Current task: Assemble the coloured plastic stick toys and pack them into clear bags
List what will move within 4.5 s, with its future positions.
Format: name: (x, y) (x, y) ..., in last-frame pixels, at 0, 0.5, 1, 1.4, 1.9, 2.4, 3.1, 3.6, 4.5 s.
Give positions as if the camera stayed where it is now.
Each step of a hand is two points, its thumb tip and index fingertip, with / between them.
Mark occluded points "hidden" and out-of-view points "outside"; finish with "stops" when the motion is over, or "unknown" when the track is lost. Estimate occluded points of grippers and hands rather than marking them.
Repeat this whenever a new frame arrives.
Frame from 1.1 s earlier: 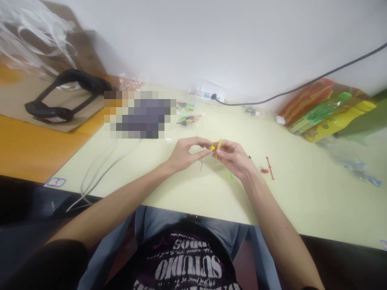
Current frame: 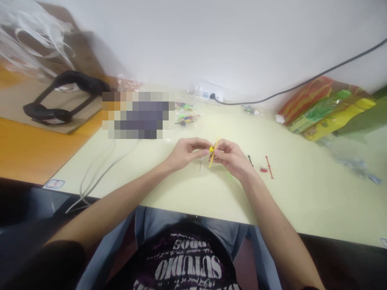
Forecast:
yellow plastic stick toy: (212, 152) (215, 151) (211, 159) (210, 161) (207, 164) stops
green plastic stick: (229, 171) (229, 171) (229, 171) (229, 171) (229, 171) (229, 172) (226, 150) (221, 151) (222, 150)
small green plastic connector: hidden hidden (224, 157) (224, 157) (219, 158) (213, 150) (212, 146) (213, 145) (216, 149)
left hand: (210, 153)/(212, 147) (214, 151)/(216, 145) (213, 160)/(214, 158) (212, 164)/(211, 158) (216, 162)/(216, 161) (211, 154)/(208, 156) (209, 150)/(214, 145) (212, 150)/(215, 144) (215, 154)/(217, 147)
right hand: (212, 151)/(217, 152) (219, 147)/(221, 148) (224, 160)/(224, 157) (222, 160)/(222, 157) (222, 158)/(224, 156) (224, 163)/(225, 166) (226, 145)/(225, 140) (224, 146)/(224, 147) (221, 152)/(222, 151)

